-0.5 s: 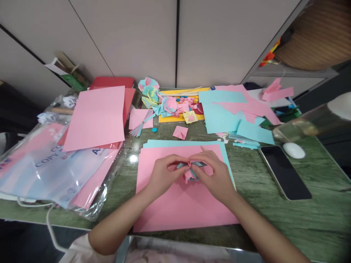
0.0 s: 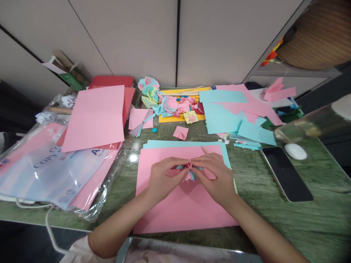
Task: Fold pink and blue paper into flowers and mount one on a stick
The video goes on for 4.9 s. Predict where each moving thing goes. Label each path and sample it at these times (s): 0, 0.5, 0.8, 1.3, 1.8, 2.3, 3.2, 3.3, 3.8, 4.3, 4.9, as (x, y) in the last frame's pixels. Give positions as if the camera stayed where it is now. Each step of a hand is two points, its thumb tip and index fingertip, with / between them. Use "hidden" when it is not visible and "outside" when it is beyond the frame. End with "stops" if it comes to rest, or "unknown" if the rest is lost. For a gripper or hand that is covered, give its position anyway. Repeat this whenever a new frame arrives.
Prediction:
left hand: (186, 169)/(190, 162) (186, 168)/(189, 161) (186, 168)/(192, 161) (187, 168)/(193, 161) (188, 172)/(194, 167) (189, 172)/(196, 168) (188, 170)/(193, 168) (188, 170)/(192, 168) (191, 172)/(192, 172) (190, 171)/(189, 172) (192, 173)/(189, 174)
right hand: (194, 168)/(191, 166) (194, 168)/(192, 166) (194, 168)/(191, 163) (193, 168)/(192, 163) (197, 170)/(194, 172) (198, 171)/(195, 171) (195, 170)/(196, 173) (195, 170)/(195, 172) (194, 174)/(195, 174) (197, 172)/(195, 174) (195, 175)/(192, 174)

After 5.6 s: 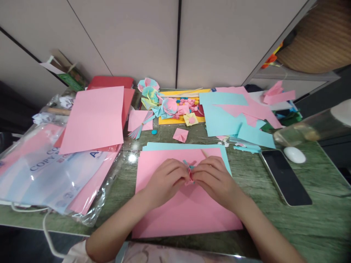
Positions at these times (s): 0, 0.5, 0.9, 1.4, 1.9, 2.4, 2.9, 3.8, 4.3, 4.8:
left hand: (187, 176)/(189, 182) (189, 183)/(191, 184) (190, 183)/(191, 185) (188, 184)/(189, 185) (186, 187)/(186, 188) (188, 183)/(187, 188) (188, 185)/(188, 190) (183, 186)/(192, 188) (185, 190)/(193, 189) (187, 185)/(195, 176)
right hand: (196, 177)/(193, 179) (202, 187)/(194, 186) (201, 190)/(194, 187) (205, 194)/(195, 189) (200, 194)/(193, 191) (201, 190)/(194, 189) (201, 192)/(196, 190) (204, 186)/(200, 191) (199, 188)/(195, 189) (202, 178)/(199, 182)

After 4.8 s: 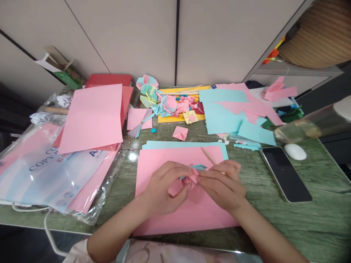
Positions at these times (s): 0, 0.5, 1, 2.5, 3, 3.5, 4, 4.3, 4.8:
pink and blue origami flower: (191, 175) (187, 173) (185, 167) (185, 161) stops
left hand: (187, 183)/(195, 175) (193, 178)/(190, 162) (184, 172)/(177, 150) (184, 165)/(181, 151) (185, 165)/(180, 152) (185, 163)/(179, 155) (185, 164)/(180, 156) (185, 163)/(179, 157) (187, 165)/(179, 159)
right hand: (202, 176)/(199, 180) (199, 166)/(197, 165) (201, 164)/(198, 164) (199, 160)/(194, 159) (201, 160)/(196, 160) (200, 161)/(195, 160) (199, 162)/(196, 162) (197, 164)/(196, 165) (202, 160)/(200, 160)

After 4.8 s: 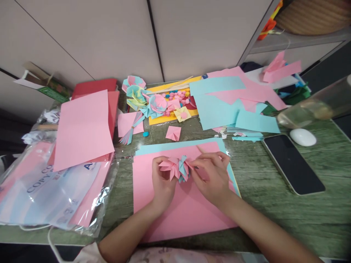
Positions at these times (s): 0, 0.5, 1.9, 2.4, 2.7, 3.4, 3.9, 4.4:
pink and blue origami flower: (177, 168) (177, 168) (176, 171) (177, 170) (176, 171) (174, 170) (169, 165) (176, 166)
left hand: (180, 170)/(169, 165) (178, 171)/(169, 165) (178, 172)/(168, 168) (178, 170)/(168, 167) (177, 171)/(168, 169) (175, 170)/(166, 169) (173, 167)/(163, 165) (177, 167)/(167, 162)
right hand: (194, 163)/(191, 164) (194, 163)/(188, 162) (194, 165)/(194, 169) (192, 163)/(196, 169) (192, 165)/(194, 172) (192, 168)/(194, 172) (188, 175)/(189, 178) (197, 165)/(193, 164)

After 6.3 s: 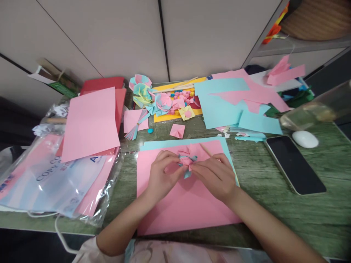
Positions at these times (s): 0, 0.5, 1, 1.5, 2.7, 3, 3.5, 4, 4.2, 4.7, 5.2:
pink and blue origami flower: (187, 162) (187, 162) (184, 162) (186, 164) (181, 168) (175, 160) (181, 161) (189, 173) (188, 174) (187, 176) (193, 177)
left hand: (188, 166)/(184, 164) (186, 166)/(185, 167) (181, 163)/(183, 164) (183, 164)/(185, 167) (180, 171)/(176, 162) (177, 164)/(171, 159) (187, 170)/(175, 158) (178, 182)/(181, 164) (181, 188)/(186, 165) (177, 191)/(189, 171) (198, 212)/(189, 174)
right hand: (196, 170)/(192, 169) (195, 172)/(190, 172) (190, 167)/(190, 168) (190, 167)/(190, 168) (192, 170)/(190, 170) (187, 172)/(186, 162) (195, 165)/(192, 157) (206, 165)/(195, 168) (205, 167)/(196, 172) (199, 169)/(192, 171) (206, 175)/(199, 175)

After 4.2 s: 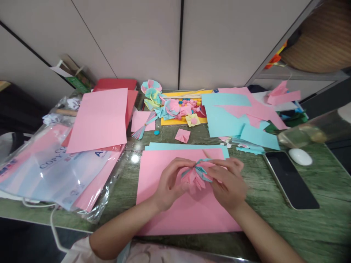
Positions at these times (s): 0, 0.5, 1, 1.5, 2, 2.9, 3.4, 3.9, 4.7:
pink and blue origami flower: (195, 175) (195, 177) (200, 178) (197, 174) (194, 166) (196, 169) (195, 170) (191, 167) (188, 167)
left hand: (190, 185)/(195, 165) (187, 187)/(197, 171) (203, 211)/(199, 173) (198, 187)/(195, 162) (199, 180)/(194, 160) (200, 178)/(194, 162) (196, 178)/(195, 163) (205, 183)/(190, 162) (197, 174)/(189, 165)
right hand: (211, 170)/(203, 173) (204, 171)/(199, 173) (212, 177)/(206, 176) (213, 168)/(205, 169) (207, 160)/(199, 158) (208, 164)/(198, 159) (209, 163)/(199, 162) (206, 164)/(198, 162) (201, 163)/(195, 162)

